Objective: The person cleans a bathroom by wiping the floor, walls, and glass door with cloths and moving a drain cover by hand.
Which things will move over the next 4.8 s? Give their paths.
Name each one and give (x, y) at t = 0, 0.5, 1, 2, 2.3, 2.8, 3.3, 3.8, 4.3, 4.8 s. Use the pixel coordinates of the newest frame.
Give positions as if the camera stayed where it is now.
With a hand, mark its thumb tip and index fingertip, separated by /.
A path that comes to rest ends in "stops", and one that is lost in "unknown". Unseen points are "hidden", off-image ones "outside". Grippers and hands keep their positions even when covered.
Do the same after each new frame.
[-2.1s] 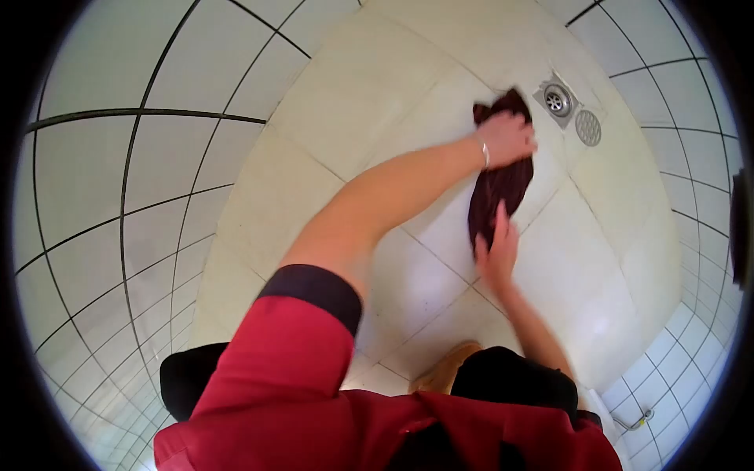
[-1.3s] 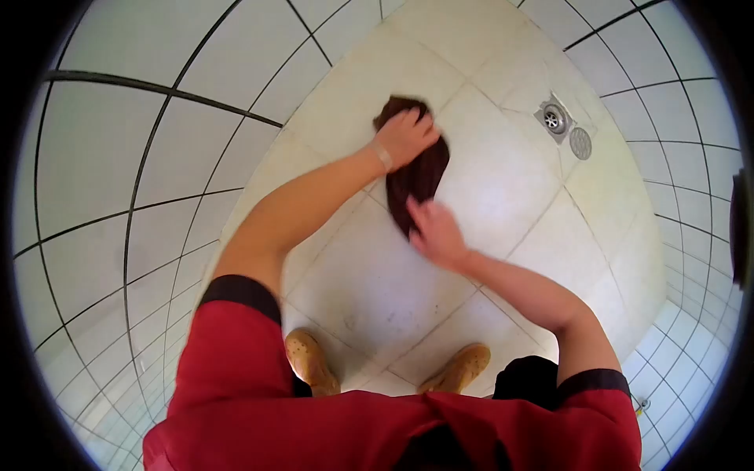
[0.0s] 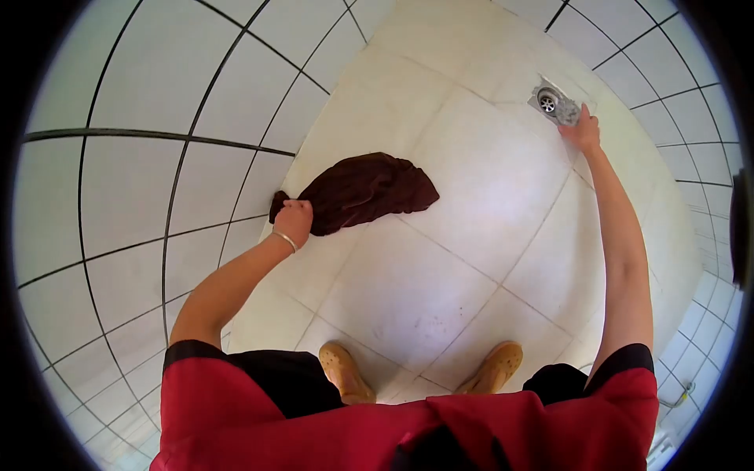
dark brown cloth: (362, 192) (359, 191) (356, 194) (351, 195) (348, 194) (348, 195) (348, 195) (349, 196) (359, 193) (468, 122)
round metal drain cover: (570, 115) (563, 119) (344, 67) (346, 74) (346, 82) (350, 82) (335, 89) (323, 108) (548, 126) (548, 126)
left hand: (299, 218)/(297, 205) (301, 214)/(297, 200) (302, 213)/(297, 202) (302, 213)/(296, 203) (301, 211)/(296, 200) (301, 212)/(296, 201) (301, 211)/(295, 200) (304, 216)/(300, 205) (302, 211)/(298, 201) (466, 87)/(463, 83)
right hand: (559, 127)/(576, 106) (557, 115)/(566, 113) (346, 63)/(347, 68) (350, 66)/(359, 66) (349, 75)/(358, 74) (353, 73)/(361, 73) (334, 83)/(341, 85) (328, 84)/(337, 84) (487, 122)/(499, 95) (449, 181)/(460, 143)

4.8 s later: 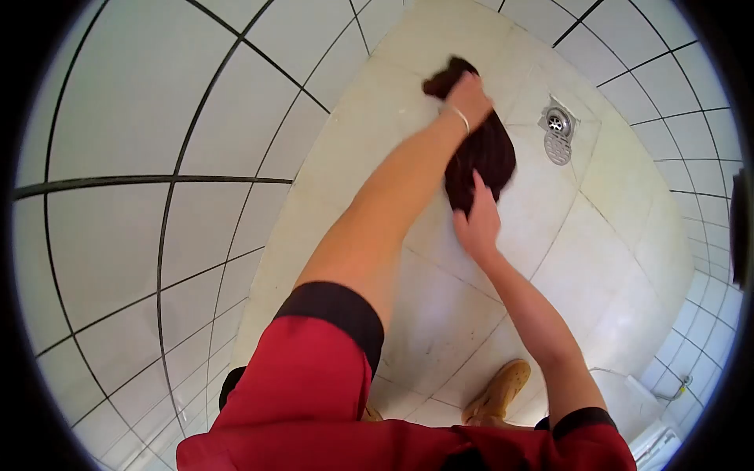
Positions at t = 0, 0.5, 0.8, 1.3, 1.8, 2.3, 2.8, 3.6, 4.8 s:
dark brown cloth: (482, 147) (373, 186) (353, 318) (348, 204) (334, 338) (401, 328) (488, 241) (554, 281) (519, 401)
left hand: (477, 107)/(474, 102) (335, 165)/(338, 161) (316, 310)/(318, 300) (330, 190)/(331, 180) (308, 350)/(310, 339) (355, 345)/(371, 337) (455, 274)/(463, 251) (526, 302)/(536, 290) (494, 399)/(504, 400)
right hand: (463, 211)/(477, 172) (414, 234)/(412, 204) (407, 338)/(397, 320) (389, 251)/(382, 219) (369, 332)/(355, 327) (448, 343)/(435, 335) (531, 244)/(535, 228) (577, 283)/(582, 273) (520, 414)/(536, 406)

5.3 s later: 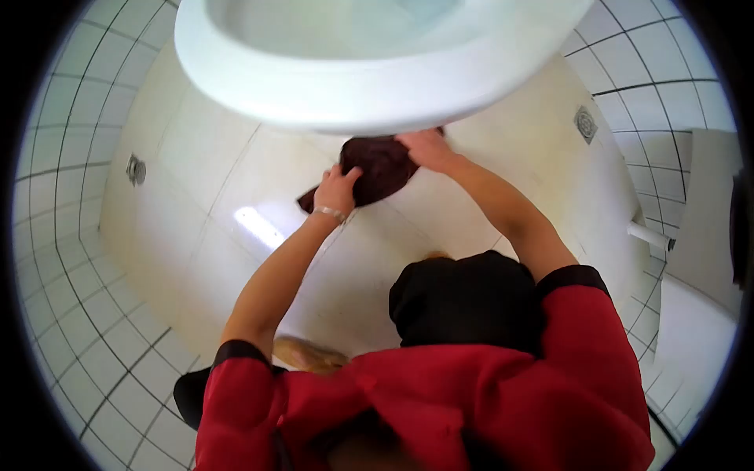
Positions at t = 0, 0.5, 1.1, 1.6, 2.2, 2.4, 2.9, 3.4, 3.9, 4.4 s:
dark brown cloth: (375, 168) (351, 162) (229, 178) (325, 239) (283, 313) (341, 307) (338, 301) (305, 290) (239, 334) (348, 407)
left hand: (347, 188)/(357, 174) (318, 169)/(325, 153) (220, 185)/(220, 169) (317, 231)/(316, 227) (302, 318)/(289, 314) (355, 303)/(345, 297) (347, 310)/(339, 301) (318, 307)/(309, 298) (242, 339)/(235, 333) (376, 415)/(364, 409)
right hand: (410, 144)/(400, 137) (421, 150)/(410, 131) (289, 148)/(264, 143) (387, 213)/(370, 202) (298, 264)/(281, 270) (364, 239)/(348, 240) (361, 245)/(363, 232) (340, 221)/(326, 225) (246, 283)/(233, 289) (348, 360)/(338, 376)

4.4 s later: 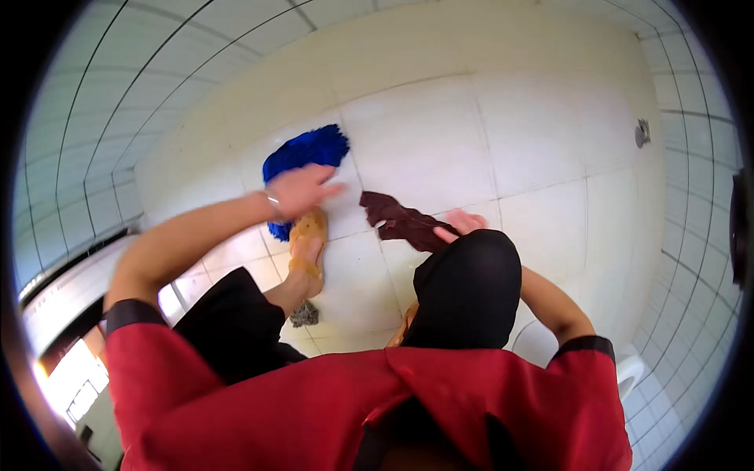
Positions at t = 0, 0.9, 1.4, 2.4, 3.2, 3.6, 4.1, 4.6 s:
dark brown cloth: (408, 223) (391, 180) (386, 92) (385, 127) (343, 99) stops
blue shaggy mop cloth: (300, 155) (300, 155) (300, 155) (300, 155) (196, 244) (217, 274) (214, 278) (138, 359)
black-framed frosted glass door: (77, 294) (103, 279) (131, 289) (129, 307) (164, 345) (168, 352) (165, 362) (144, 391)
left hand: (326, 201)/(334, 179) (151, 246)/(140, 266) (311, 276)/(307, 268) (176, 273)/(171, 278) (194, 319)/(181, 321) (197, 322)/(183, 324) (216, 330)/(196, 323) (211, 333)/(204, 325)
right hand: (449, 248)/(440, 226) (400, 206)/(386, 191) (373, 84)/(361, 67) (373, 114)/(359, 102) (176, 237)/(178, 241) (220, 294)/(215, 287) (198, 291)/(190, 281) (157, 383)/(142, 387)

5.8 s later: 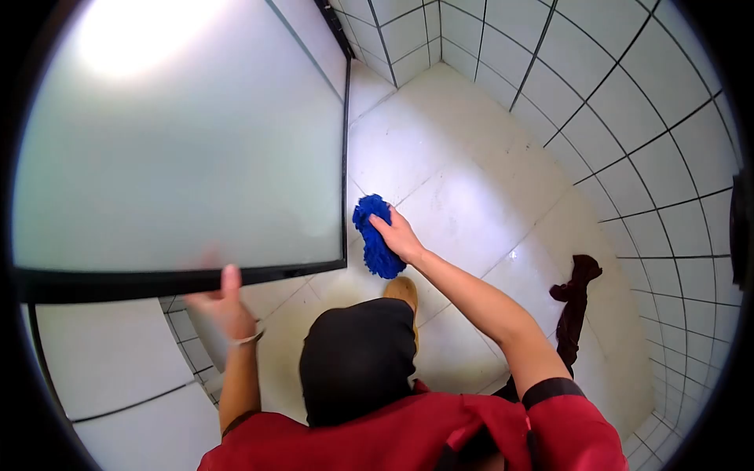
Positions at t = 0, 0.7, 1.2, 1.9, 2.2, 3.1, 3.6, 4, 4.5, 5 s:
blue shaggy mop cloth: (376, 235) (313, 123) (354, 93) (332, 30) (344, 47) outside outside outside hidden hidden
black-framed frosted glass door: (194, 153) (199, 123) (230, 147) (210, 102) (210, 100) (203, 122) (167, 81) (157, 69) (153, 51) (137, 59)
left hand: (226, 266)/(199, 256) (137, 286)/(142, 272) (129, 220)/(119, 235) (118, 240)/(123, 256) (116, 226)/(120, 252) (132, 288)/(142, 278) (130, 254)/(135, 258) (126, 252)/(133, 250) (143, 255)/(150, 253) (150, 259)/(146, 257)
right hand: (371, 216)/(371, 208) (304, 103)/(309, 80) (341, 77)/(350, 73) (322, 24)/(331, 13) (334, 35)/(338, 26) outside outside outside unknown

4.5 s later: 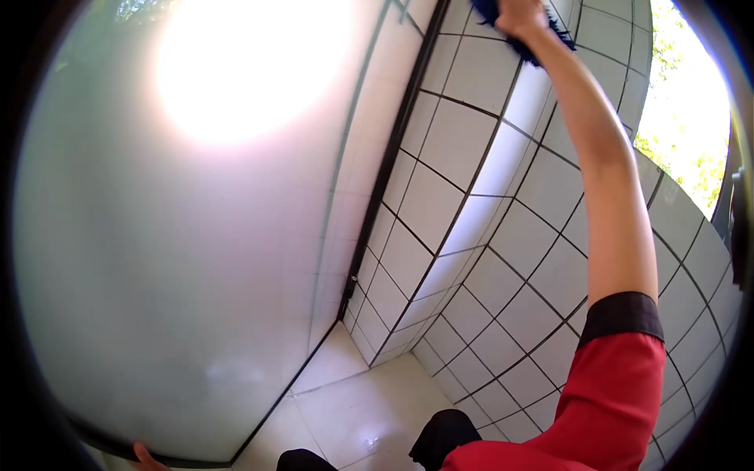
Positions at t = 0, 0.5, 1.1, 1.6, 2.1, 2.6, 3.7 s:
blue shaggy mop cloth: (523, 24) (486, 215) (516, 225) (556, 336) (492, 322) (393, 346) (343, 361)
black-framed frosted glass door: (212, 224) (192, 205) (225, 195) (228, 263) (220, 318) (220, 357) (207, 351)
left hand: (133, 440)/(129, 429) (129, 434)/(114, 415) (143, 450)/(124, 431) (126, 443)/(116, 429) (122, 448)/(121, 439) outside/(118, 450) unknown
right hand: (508, 6)/outside (503, 212)/(495, 198) (524, 224)/(536, 200) (557, 344)/(550, 335) (493, 314)/(485, 311) (407, 347)/(398, 337) (333, 353)/(339, 342)

